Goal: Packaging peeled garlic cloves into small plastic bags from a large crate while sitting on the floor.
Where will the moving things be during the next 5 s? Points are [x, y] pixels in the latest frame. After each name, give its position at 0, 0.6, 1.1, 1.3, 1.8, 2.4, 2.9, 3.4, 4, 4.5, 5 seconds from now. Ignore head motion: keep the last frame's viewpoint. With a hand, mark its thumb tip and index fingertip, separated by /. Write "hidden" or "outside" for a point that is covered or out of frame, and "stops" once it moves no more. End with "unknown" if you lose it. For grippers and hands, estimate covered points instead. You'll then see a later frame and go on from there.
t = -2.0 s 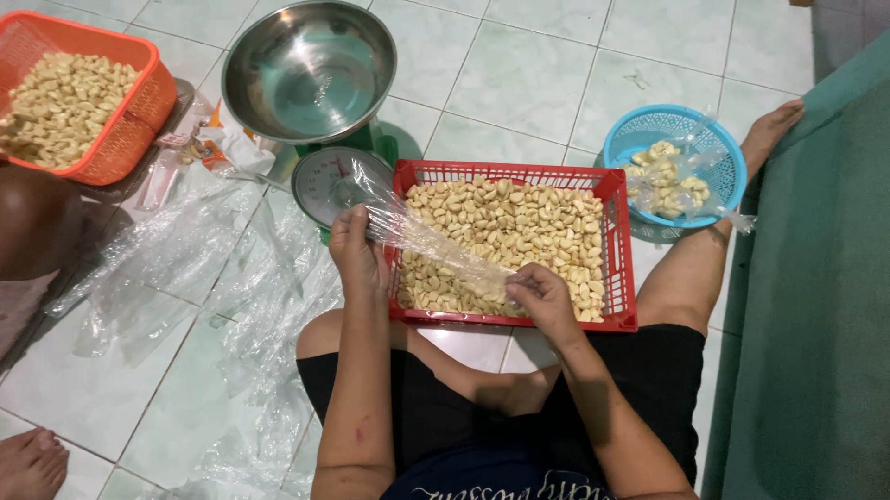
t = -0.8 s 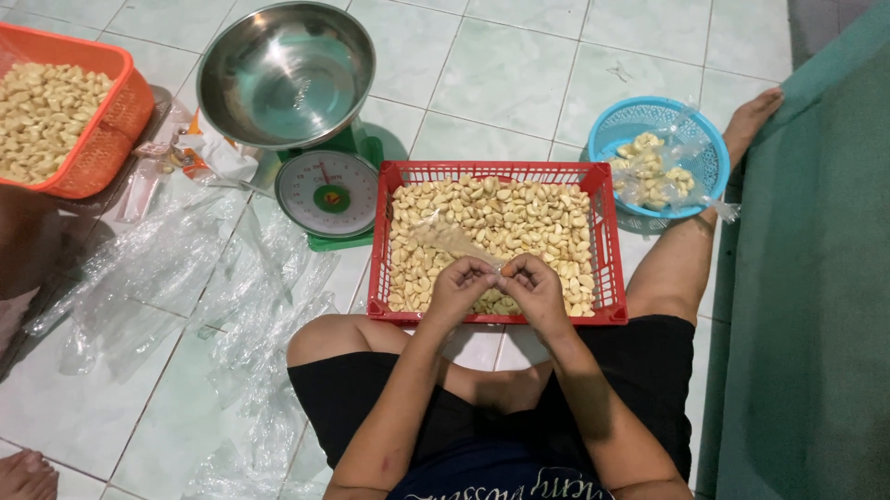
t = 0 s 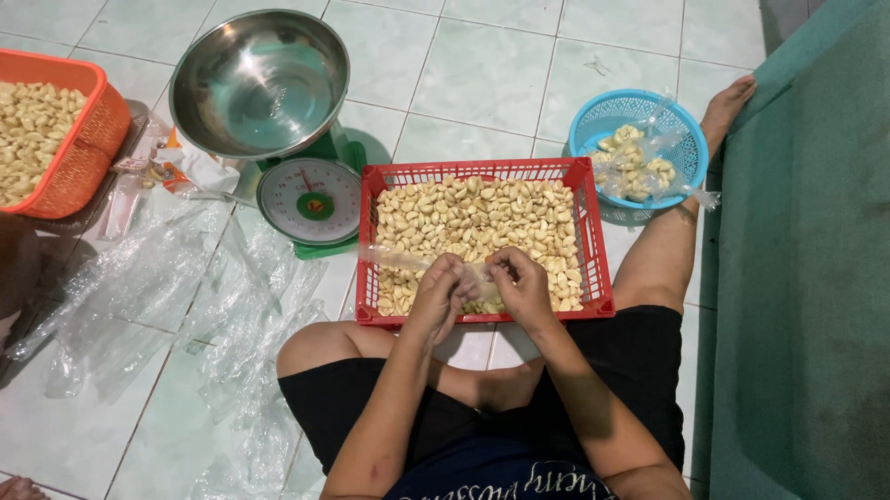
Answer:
clear plastic bag: [424, 264] [483, 225] [499, 248] [464, 241] [472, 264] [474, 275] [477, 259] [476, 267] [475, 281] [408, 256] [402, 258]
left hand: [464, 269]/[461, 268] [468, 270]/[463, 263] [457, 266]/[451, 260] [469, 272]/[465, 265] [454, 267]/[453, 260] [458, 271]/[470, 266] [480, 287]/[490, 284] [469, 273]/[477, 266] [458, 278]/[476, 262] [390, 271]/[397, 246] [389, 272]/[391, 246]
right hand: [492, 266]/[489, 263] [485, 266]/[484, 266] [472, 285]/[471, 272] [489, 261]/[486, 262] [478, 276]/[479, 262] [475, 275]/[480, 250] [483, 272]/[491, 250] [492, 263]/[488, 256] [486, 267]/[476, 265] [431, 290]/[419, 257] [445, 313]/[431, 291]

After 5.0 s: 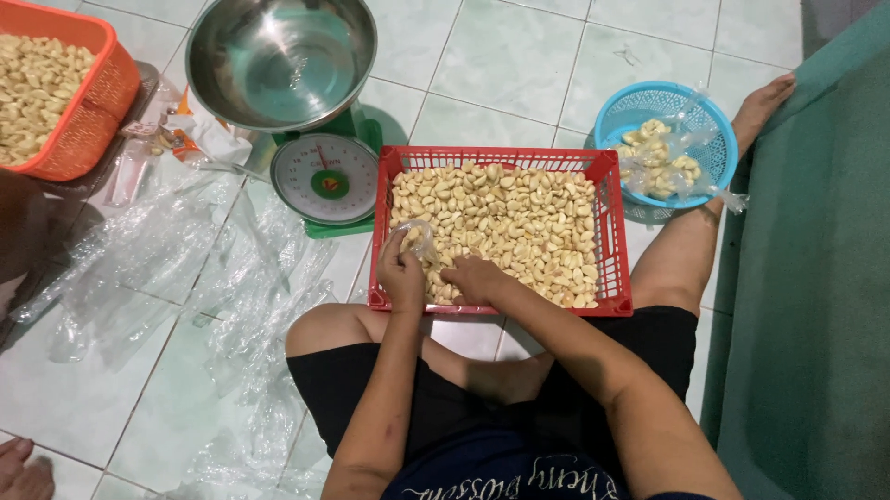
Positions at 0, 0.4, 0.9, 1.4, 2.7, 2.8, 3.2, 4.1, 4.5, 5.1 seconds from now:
clear plastic bag: [417, 243] [427, 240] [447, 241] [494, 255] [478, 258] [478, 260] [479, 259] [475, 256] [478, 248] [502, 248]
handful of peeled garlic cloves: hidden hidden [500, 267] [515, 240] hidden hidden hidden hidden hidden hidden
handful of peeled garlic cloves: hidden hidden hidden hidden hidden hidden hidden hidden [531, 270] [553, 231]
left hand: [403, 257]/[407, 231] [414, 253]/[418, 230] [432, 252]/[439, 226] [490, 266]/[494, 241] [467, 270]/[471, 244] [467, 271]/[472, 246] [466, 271]/[471, 246] [462, 267]/[466, 242] [468, 262]/[471, 234] [491, 260]/[496, 233]
right hand: [455, 301]/[443, 279] [457, 301]/[443, 274] [486, 258]/[481, 251] [526, 218]/[515, 217] [546, 234]/[564, 206] [546, 234]/[562, 218] [543, 238]/[556, 226] [519, 278]/[535, 260] [521, 286]/[526, 264] [570, 206]/[550, 201]

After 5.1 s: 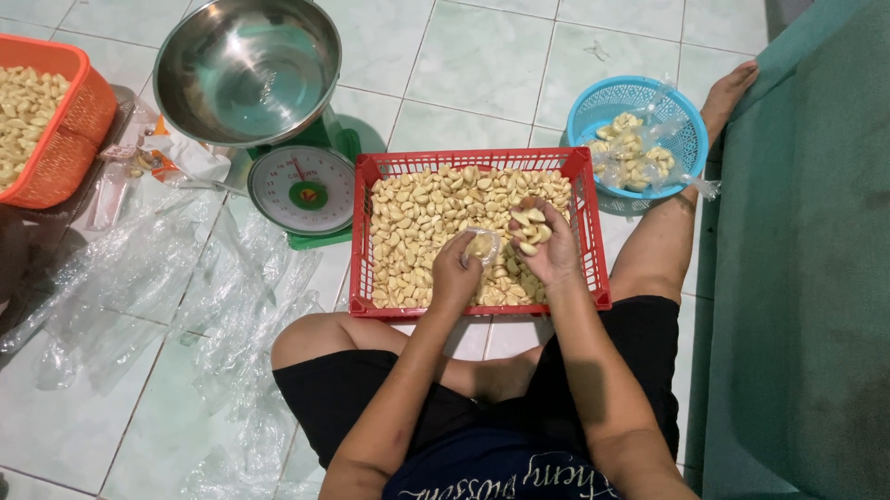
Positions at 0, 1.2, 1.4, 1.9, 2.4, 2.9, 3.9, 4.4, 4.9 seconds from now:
clear plastic bag: [481, 249] [475, 243] [467, 249] [461, 249] [457, 250] [463, 248] [480, 249] [475, 252] [471, 244]
handful of peeled garlic cloves: hidden hidden hidden hidden hidden [516, 272] [495, 229] hidden hidden
left hand: [471, 261]/[474, 234] [457, 253]/[469, 226] [450, 258]/[462, 231] [444, 259]/[452, 228] [442, 259]/[450, 227] [449, 258]/[456, 227] [470, 265]/[481, 234] [463, 262]/[472, 231] [452, 242]/[453, 226]
right hand: [545, 204]/[525, 200] [500, 228]/[494, 215] [489, 268]/[490, 243] [492, 283]/[495, 255] [494, 288]/[493, 268] [510, 279]/[500, 266] [502, 204]/[492, 207] [519, 210]/[513, 200] [482, 233]/[490, 223]

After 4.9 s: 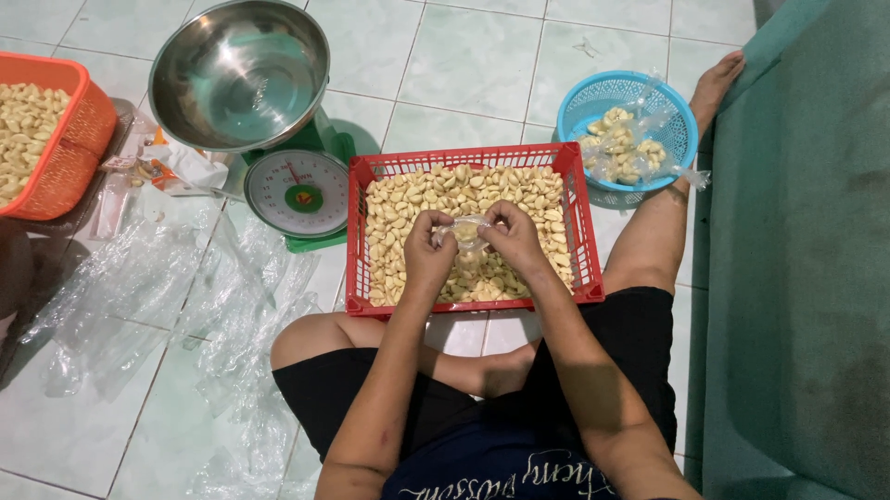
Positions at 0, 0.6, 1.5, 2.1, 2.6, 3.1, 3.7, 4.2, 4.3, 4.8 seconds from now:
clear plastic bag: [467, 240] [470, 244] [464, 250] [453, 251] [457, 256] [462, 246] [476, 238] [395, 196] [311, 125] [246, 93]
left hand: [448, 238]/[449, 223] [450, 228]/[454, 212] [442, 227]/[442, 226] [418, 222]/[422, 219] [429, 224]/[433, 218] [472, 247]/[478, 217] [504, 255]/[496, 233] [383, 180]/[394, 190] [275, 58]/[300, 86] [181, 61]/[209, 57]
right hand: [478, 229]/[485, 219] [482, 222]/[484, 206] [487, 226]/[480, 219] [473, 246]/[478, 243] [469, 232]/[463, 227] [453, 225]/[451, 221] [473, 211]/[471, 204] [503, 203]/[498, 193] [490, 226]/[482, 218] [477, 246]/[470, 243]

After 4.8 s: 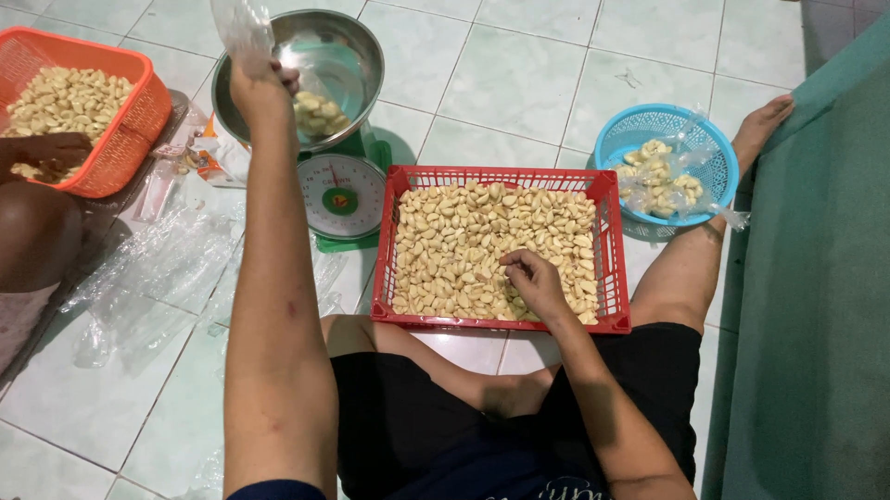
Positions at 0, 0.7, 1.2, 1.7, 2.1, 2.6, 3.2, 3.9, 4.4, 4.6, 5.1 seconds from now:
clear plastic bag: [303, 100] [301, 131] [307, 119] [312, 87] [484, 237] [502, 285] [550, 260] [502, 281] [493, 284] [495, 286] [497, 292]
left hand: [250, 66]/[276, 64] [330, 184]/[273, 182] [267, 105]/[249, 89] [252, 7]/[286, 23] [482, 227]/[494, 231] [496, 284]/[497, 278] [530, 239]/[532, 235] [496, 254]/[495, 253] [487, 267]/[497, 252] [490, 270]/[496, 258] [496, 275]/[497, 276]
right hand: [508, 267]/[501, 263] [501, 287]/[493, 281] [500, 287]/[491, 284] [500, 289]/[489, 286] [481, 298]/[462, 284] [535, 275]/[515, 265] [509, 279]/[514, 286] [506, 271]/[503, 247] [499, 275]/[499, 267] stops

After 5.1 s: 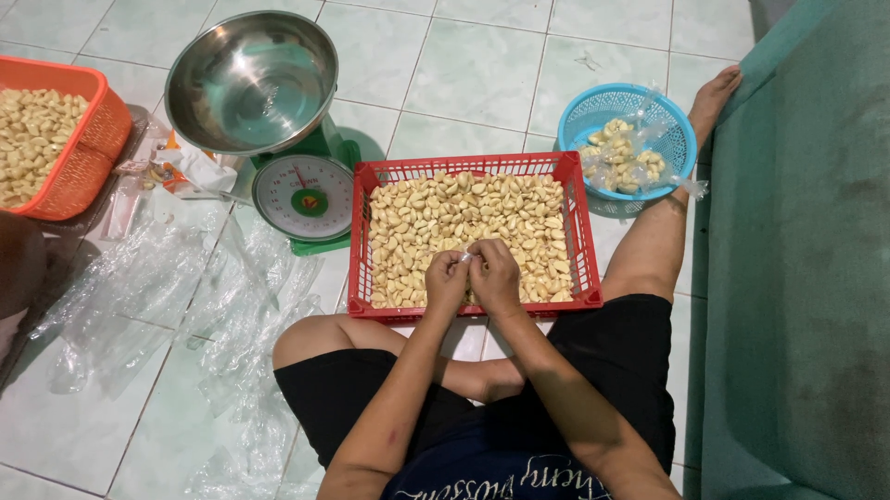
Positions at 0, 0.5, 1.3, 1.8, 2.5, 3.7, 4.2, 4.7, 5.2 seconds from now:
clear plastic bag: [469, 274] [470, 278] [526, 212] [595, 132] [585, 144] stops
clear plastic bag: hidden hidden hidden hidden hidden [334, 252] [401, 254] [451, 252] [436, 272]
left hand: [468, 259]/[469, 259] [463, 261]/[464, 264] [458, 260]/[454, 240] [470, 278]/[466, 271] [301, 261]/[299, 260] [299, 229]/[313, 214] [315, 229]/[327, 206] [376, 225]/[368, 229] [382, 220]/[393, 248]
right hand: [476, 257]/[470, 253] [472, 258]/[472, 249] [572, 162]/[565, 167] [611, 125]/[610, 140] [530, 245]/[525, 240] [447, 291]/[443, 248] [487, 269]/[484, 263] [533, 258]/[543, 224] [468, 287]/[473, 254]

